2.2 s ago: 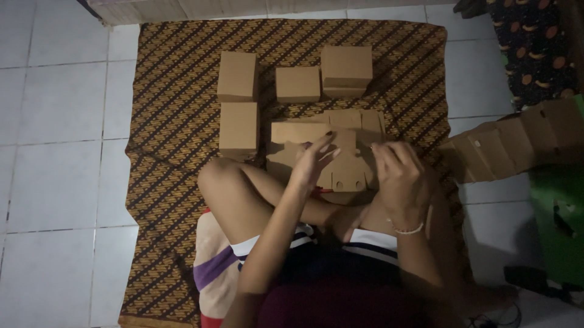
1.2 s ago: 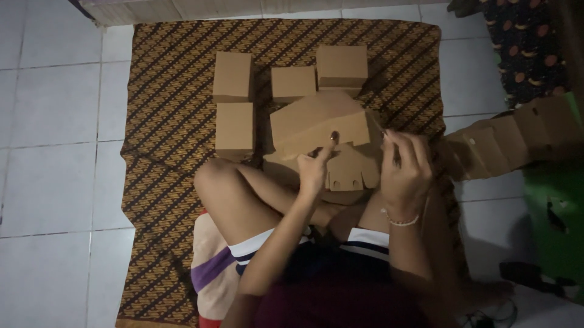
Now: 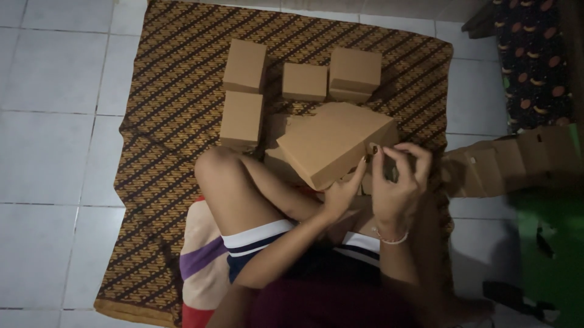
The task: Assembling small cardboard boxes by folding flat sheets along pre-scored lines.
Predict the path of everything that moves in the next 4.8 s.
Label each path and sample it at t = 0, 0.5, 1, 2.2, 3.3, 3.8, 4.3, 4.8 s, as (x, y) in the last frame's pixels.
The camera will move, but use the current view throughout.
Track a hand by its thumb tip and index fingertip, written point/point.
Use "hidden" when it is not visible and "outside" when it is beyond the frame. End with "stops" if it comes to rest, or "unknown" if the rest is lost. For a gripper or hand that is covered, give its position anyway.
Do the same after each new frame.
brown folding cardboard box: (338, 144) (337, 151) (330, 150) (326, 144) (316, 157) (321, 171) (334, 172) (336, 172)
left hand: (364, 165)/(357, 156) (362, 173)/(364, 158) (354, 170)/(348, 160) (353, 155)/(336, 145) (344, 203)/(337, 183) (335, 222)/(324, 218) (330, 212)/(333, 212) (329, 207)/(339, 200)
right hand: (378, 147)/(383, 150) (376, 149)/(378, 152) (367, 152)/(369, 152) (359, 171)/(356, 152) (340, 201)/(350, 165) (379, 187)/(380, 160) (399, 156)/(394, 122) (386, 152)/(381, 147)

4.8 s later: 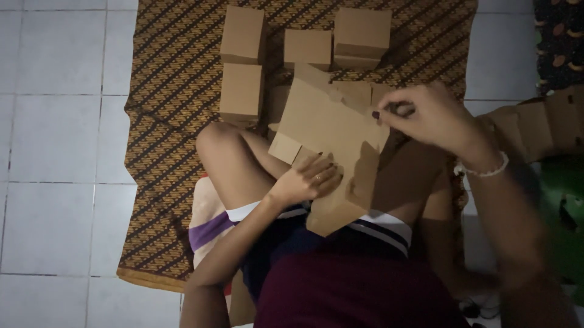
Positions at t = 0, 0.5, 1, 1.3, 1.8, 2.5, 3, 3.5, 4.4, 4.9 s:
brown folding cardboard box: (333, 141) (344, 127) (349, 126) (350, 123) (348, 135) (349, 134) (352, 133) (349, 128) (344, 126) (339, 128)
left hand: (328, 177)/(338, 170) (341, 146)/(340, 123) (349, 135)/(346, 129) (347, 126)/(350, 126) (349, 125)/(352, 124) (345, 125)/(350, 125) (349, 123)/(351, 123) (349, 126)/(351, 128) (352, 130)/(349, 130) (356, 143)/(354, 155)
right hand: (384, 117)/(379, 112) (376, 109)/(374, 110) (376, 103)/(375, 101) (375, 103)/(376, 101) (370, 117)/(369, 115) (370, 114)/(369, 113) (370, 113)/(370, 113) (368, 118)/(369, 119) (365, 130)/(367, 128) (344, 134)/(343, 116)

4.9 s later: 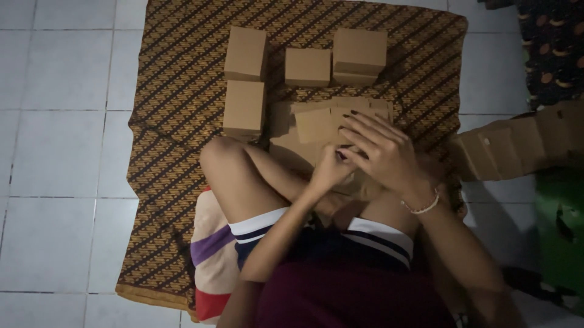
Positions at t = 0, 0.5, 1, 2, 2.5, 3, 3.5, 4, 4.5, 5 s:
brown folding cardboard box: (338, 138) (342, 150) (345, 148) (349, 140) (348, 139) (348, 140) (346, 135) (341, 134) (340, 133) (346, 139)
left hand: (354, 153)/(352, 165) (354, 153)/(346, 149) (320, 131)/(316, 132) (345, 142)/(341, 129) (347, 142)/(343, 127) (348, 144)/(344, 130) (346, 141)/(343, 131) (342, 143)/(337, 129) (351, 145)/(349, 137) (387, 177)/(392, 171)
right hand: (342, 145)/(341, 128) (360, 135)/(358, 129) (361, 131)/(357, 126) (370, 129)/(372, 127) (366, 129)/(369, 128) (366, 129)/(368, 128) (360, 136)/(365, 135) (354, 140)/(352, 138) (365, 132)/(366, 102) (369, 125)/(371, 83)

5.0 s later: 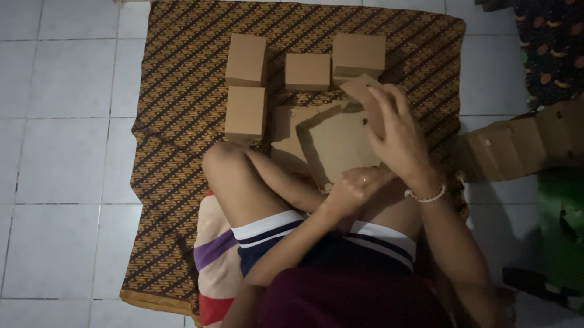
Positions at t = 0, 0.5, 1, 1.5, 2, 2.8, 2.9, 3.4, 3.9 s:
brown folding cardboard box: (347, 141) (342, 154) (339, 150) (335, 148) (338, 128) (348, 139) (348, 139) (349, 138) (349, 133)
left hand: (388, 179)/(393, 173) (340, 114)/(355, 116) (333, 118)/(339, 124) (330, 115)/(334, 120) (350, 121)/(354, 123) (372, 145)/(365, 136) (370, 144)/(368, 137) (364, 131)/(368, 132) (365, 136)/(369, 133)
right hand: (370, 128)/(371, 85) (369, 125)/(370, 106) (379, 125)/(368, 120) (382, 130)/(370, 129) (360, 137)/(371, 120) (368, 122)/(371, 124) (369, 122)/(372, 123) (374, 122)/(375, 123) (377, 121)/(377, 121)

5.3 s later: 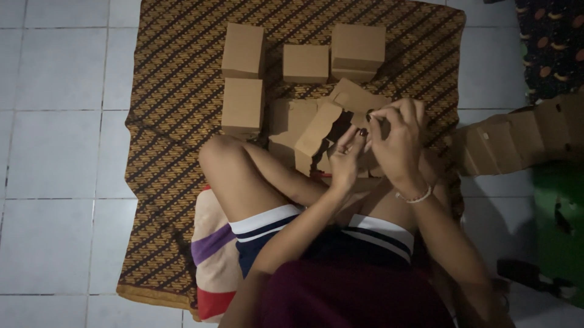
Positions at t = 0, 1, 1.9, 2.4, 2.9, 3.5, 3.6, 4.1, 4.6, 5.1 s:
brown folding cardboard box: (345, 128) (343, 124) (343, 128) (343, 130) (346, 126) (370, 97) (373, 95) (359, 101) (359, 106) (342, 111)
left hand: (360, 138)/(354, 128) (360, 137)/(353, 125) (361, 136)/(356, 124) (353, 131)/(352, 121) (369, 139)/(363, 127) (365, 148)/(346, 120) (348, 146)/(317, 122) (311, 135)/(314, 124) (314, 144)/(321, 135) (318, 138)/(323, 126)
right hand: (373, 117)/(374, 120) (371, 114)/(376, 117) (364, 123)/(372, 121) (364, 134)/(371, 131) (380, 128)/(381, 103) (393, 104)/(429, 54) (402, 97)/(442, 58) (401, 100)/(446, 83) (392, 113)/(441, 82) (382, 146)/(391, 104)

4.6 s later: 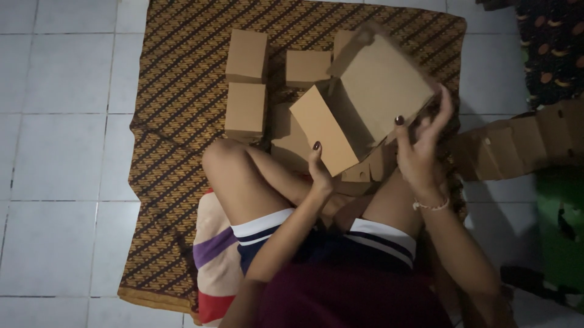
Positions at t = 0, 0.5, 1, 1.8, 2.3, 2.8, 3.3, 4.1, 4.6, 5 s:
brown folding cardboard box: (360, 109) (344, 114) (336, 114) (332, 148) (330, 156) (318, 128) (306, 89) (305, 63) stops
left hand: (315, 146)/(323, 137) (319, 140)/(325, 128) (313, 132)/(326, 121) (292, 159)/(299, 148) (308, 145)/(300, 142) (298, 145)/(281, 116) (239, 154)/(219, 138) (240, 149)/(234, 142) (241, 146)/(235, 144) (243, 146)/(237, 146)
right hand: (393, 116)/(442, 85) (384, 149)/(393, 107) (374, 149)/(369, 125) (357, 172)/(357, 146) (349, 194)/(347, 164) (340, 168)/(353, 144) (319, 105)/(332, 109) (317, 74)/(326, 87) (312, 128)/(314, 105) (323, 107)/(320, 109)

